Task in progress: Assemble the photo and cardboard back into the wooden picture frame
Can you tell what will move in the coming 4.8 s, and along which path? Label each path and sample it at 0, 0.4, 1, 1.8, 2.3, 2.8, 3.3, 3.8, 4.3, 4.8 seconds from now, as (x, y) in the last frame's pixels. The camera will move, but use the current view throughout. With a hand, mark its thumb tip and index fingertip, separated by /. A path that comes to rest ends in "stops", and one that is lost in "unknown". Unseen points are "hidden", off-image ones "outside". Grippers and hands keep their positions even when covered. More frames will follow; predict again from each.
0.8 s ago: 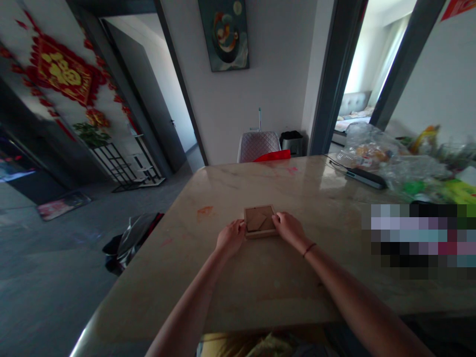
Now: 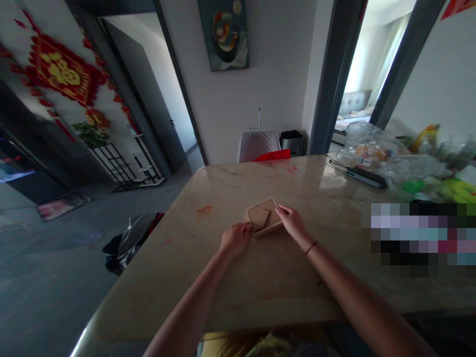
wooden picture frame: (265, 218) (264, 214) (259, 213) (258, 209) (244, 218) (252, 220) (252, 221) (252, 221) (253, 221) (251, 216)
left hand: (250, 226)/(251, 230) (251, 228)/(253, 229) (250, 230)/(251, 219) (256, 233)/(251, 214) (232, 208)/(246, 214) unknown
right hand: (276, 208)/(276, 204) (271, 210)/(273, 197) (267, 212)/(267, 194) (254, 228)/(251, 212) (260, 215)/(254, 215) (266, 216)/(262, 212) (278, 200)/(274, 215) (278, 203)/(280, 221) (266, 217)/(264, 220) (264, 217)/(262, 211)

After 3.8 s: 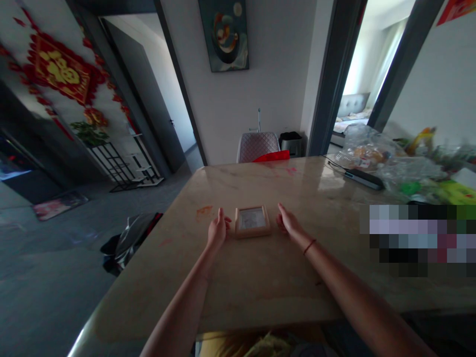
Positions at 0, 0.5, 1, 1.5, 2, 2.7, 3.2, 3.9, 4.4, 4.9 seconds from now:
wooden picture frame: (252, 221) (252, 221) (251, 216) (252, 208) (255, 206) (255, 205) (253, 208) (255, 212) (251, 209) (254, 212)
small printed photo: (252, 218) (252, 218) (251, 214) (253, 207) (255, 206) (256, 205) (253, 208) (253, 212) hidden hidden
left hand: (223, 209)/(232, 223) (239, 220)/(241, 227) (238, 220)/(238, 215) (240, 218)/(233, 204) (242, 219)/(239, 204) (241, 220)/(237, 202) (247, 220)/(247, 212) (262, 232)/(250, 208) (242, 218)/(256, 214) (234, 212)/(250, 210)
right hand: (278, 203)/(279, 222) (266, 217)/(263, 220) (264, 218)/(262, 211) (268, 211)/(268, 204) (269, 211)/(265, 209) (271, 211)/(267, 206) (265, 216)/(266, 210) (257, 220)/(258, 213) (260, 217)/(259, 213) (262, 215)/(264, 212)

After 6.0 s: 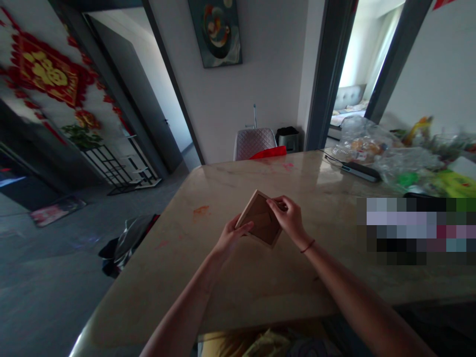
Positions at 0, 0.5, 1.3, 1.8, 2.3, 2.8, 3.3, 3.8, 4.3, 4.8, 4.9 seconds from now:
wooden picture frame: (260, 218) (257, 211) (251, 205) (246, 207) (254, 214) (252, 224) stops
brown cardboard backing: (261, 218) (256, 212) (250, 205) (246, 206) (252, 213) (251, 216) (251, 215) (256, 214) (250, 218) (264, 206) (268, 203)
left hand: (252, 224)/(253, 216) (246, 216)/(247, 215) (240, 214)/(241, 208) (234, 210)/(239, 211) (236, 212)/(245, 217) (238, 213)/(246, 220) stops
right hand: (268, 201)/(271, 205) (267, 204)/(273, 197) (267, 209)/(261, 199) (266, 205)/(263, 195) (256, 220)/(259, 204) (255, 224)/(253, 213) (255, 223)/(253, 214) (260, 212)/(257, 210) (248, 236)/(249, 216) (264, 211)/(261, 202) (267, 208)/(264, 199)

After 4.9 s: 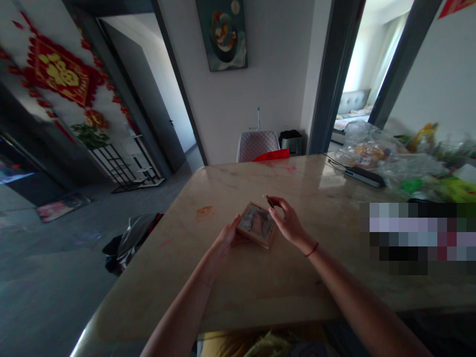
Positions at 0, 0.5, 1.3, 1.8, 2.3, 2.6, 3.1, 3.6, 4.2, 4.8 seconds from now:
wooden picture frame: (256, 225) (256, 225) (258, 225) (258, 225) (255, 221) (248, 207) (257, 210) (263, 219) (262, 228) (260, 220)
brown cardboard backing: (272, 204) (285, 202) (298, 200) (298, 207) stops
small printed photo: (257, 222) (257, 222) (258, 223) (258, 223) (256, 219) (251, 208) hidden hidden (263, 225) (260, 217)
left hand: (240, 214)/(252, 221) (241, 215)/(250, 221) (241, 216)/(249, 221) (241, 216)/(250, 221) (239, 212)/(246, 220) (240, 211)/(241, 215) (254, 224)/(249, 213) (260, 229)/(257, 217) (263, 249)/(263, 225) (259, 236)/(256, 216)
right hand: (271, 209)/(268, 200) (291, 196)/(287, 199) (301, 202)/(302, 191) (301, 200)/(301, 191) (276, 207)/(273, 207) (272, 206)/(263, 215) (279, 203)/(261, 214) (276, 210)/(270, 212) (269, 211)/(269, 208) (275, 202)/(269, 201)

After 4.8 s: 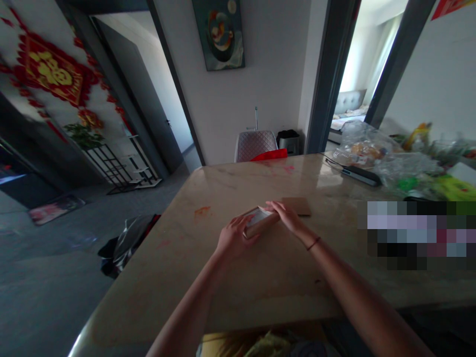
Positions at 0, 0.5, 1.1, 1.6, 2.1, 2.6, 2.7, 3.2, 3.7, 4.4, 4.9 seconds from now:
wooden picture frame: (259, 220) (254, 217) (249, 211) (251, 212) (252, 210) (251, 208) (252, 208) (250, 208) (252, 208) (252, 210) (261, 207)
small printed photo: (258, 217) (251, 212) (255, 215) (254, 214) (254, 212) (253, 209) (253, 209) (252, 209) (254, 210) (258, 208) (261, 206)
left hand: (258, 236)/(255, 216) (252, 228)/(250, 218) (246, 216)/(242, 212) (240, 211)/(243, 212) (241, 212)/(243, 209) (240, 210)/(242, 210) (240, 210)/(242, 210) (238, 210)/(241, 210) (241, 211)/(244, 212) (251, 217)/(248, 212) (258, 231)/(260, 219)
right hand: (273, 201)/(267, 201) (272, 203)/(267, 206) (268, 210)/(266, 209) (267, 212)/(263, 205) (260, 219)/(260, 207) (256, 233)/(255, 229) (256, 231)/(256, 229) (257, 231)/(257, 230) (256, 228)/(256, 226) (280, 201)/(264, 207) (291, 198)/(279, 191)

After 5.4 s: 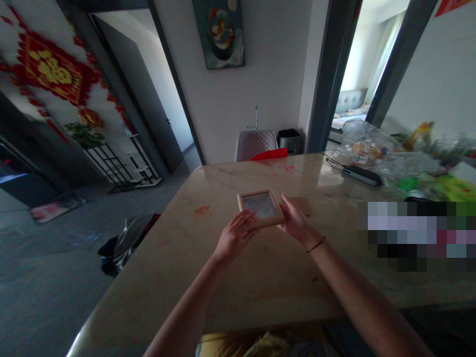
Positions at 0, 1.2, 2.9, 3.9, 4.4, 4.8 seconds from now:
wooden picture frame: (261, 209) (244, 207) (230, 201) stops
small printed photo: (261, 207) (266, 227) hidden (266, 197) (268, 209) (268, 212)
left hand: (257, 230)/(259, 218) (242, 216)/(239, 208) (229, 210)/(223, 203) stops
right hand: (275, 204)/(268, 203) (276, 216)/(268, 208) unknown

